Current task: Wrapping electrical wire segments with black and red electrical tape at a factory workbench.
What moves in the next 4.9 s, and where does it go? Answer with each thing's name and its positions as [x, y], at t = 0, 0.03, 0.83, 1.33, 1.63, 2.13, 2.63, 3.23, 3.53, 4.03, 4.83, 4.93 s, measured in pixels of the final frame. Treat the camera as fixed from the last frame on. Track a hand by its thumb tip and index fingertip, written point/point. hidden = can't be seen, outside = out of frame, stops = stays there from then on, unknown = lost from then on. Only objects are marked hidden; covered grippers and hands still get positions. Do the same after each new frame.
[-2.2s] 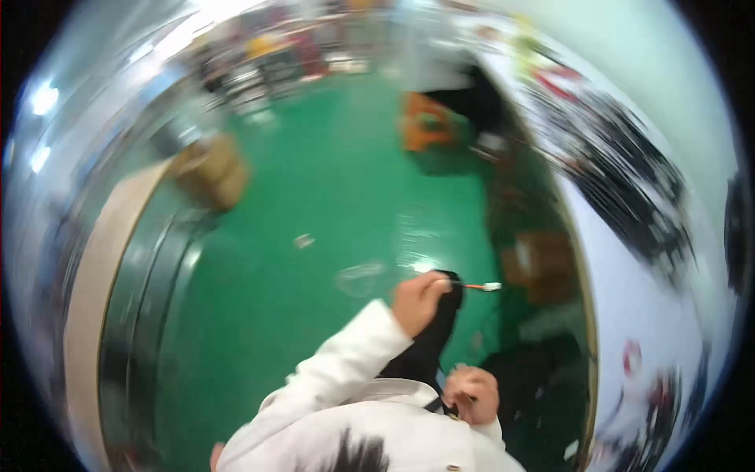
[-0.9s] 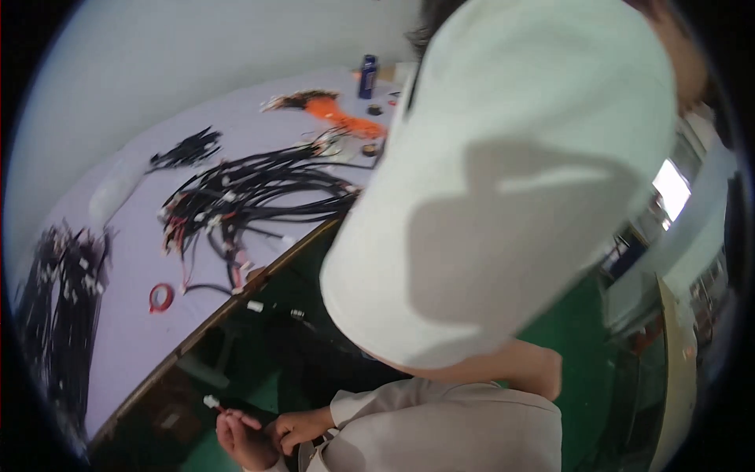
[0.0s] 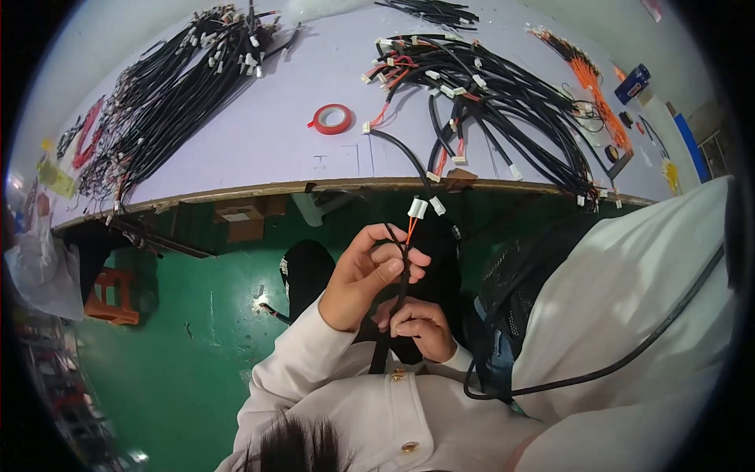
black sleeved cable with white connectors: [401, 295] [402, 294] [397, 284] [391, 294] [384, 316] [385, 314] [396, 306] [382, 286] [375, 280] [232, 297] [358, 316] [352, 323]
left hand: [400, 262]/[402, 239] [402, 262]/[402, 238] [402, 258]/[395, 239] [415, 285]/[411, 275] [409, 287]/[416, 279] [415, 288]/[410, 281] [416, 288]/[412, 273] [393, 264]/[396, 249] [389, 246]/[393, 230] [146, 262]/[149, 237] [306, 316]/[330, 303] [330, 316]/[362, 308]
right hand: [400, 329]/[395, 335] [401, 329]/[395, 334] [407, 301]/[404, 299] [430, 283]/[427, 269] [430, 286]/[425, 274] [427, 286]/[419, 283] [428, 281]/[422, 278] [425, 279]/[417, 264] [382, 305]/[373, 278] [358, 350]/[332, 327] [359, 338]/[347, 328] [358, 350]/[344, 341]

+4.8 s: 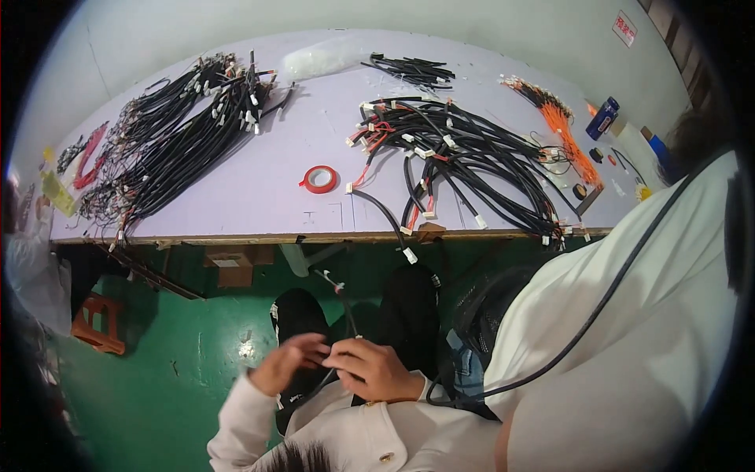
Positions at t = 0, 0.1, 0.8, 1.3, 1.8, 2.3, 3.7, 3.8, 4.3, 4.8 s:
black sleeved cable with white connectors: [342, 352] [336, 358] [96, 126] [444, 163] [367, 142] [320, 306] [385, 322] [391, 323] [378, 327] [349, 327]
left hand: [295, 349]/[317, 341] [317, 350]/[346, 346] [92, 157]/[96, 128] [413, 169]/[418, 139] [305, 145]/[305, 146] [136, 291]/[140, 288] [382, 310]/[380, 297] [387, 311]/[385, 292] [376, 314]/[369, 287] [338, 318]/[326, 293]
right hand: [343, 371]/[332, 362] [342, 381]/[329, 372] [352, 355]/[341, 353] [355, 345]/[344, 346] [388, 336]/[376, 334] [421, 312]/[407, 302] [393, 335]/[386, 322] [398, 335]/[391, 323] [385, 336]/[380, 330] [356, 329]/[353, 329]

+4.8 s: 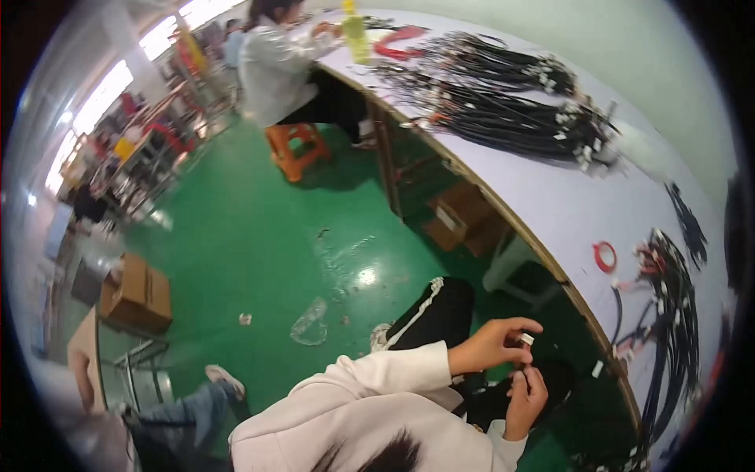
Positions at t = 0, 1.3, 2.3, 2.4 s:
black sleeved cable with white connectors: [520, 371] [512, 395] [527, 435] [528, 435]
left hand: [528, 358]/[539, 334] [512, 395]/[537, 385] [537, 432]/[564, 424] [540, 427]/[567, 417]
right hand: [519, 375]/[515, 373] [500, 404]/[501, 398] [515, 441]/[513, 433] [514, 435]/[512, 427]

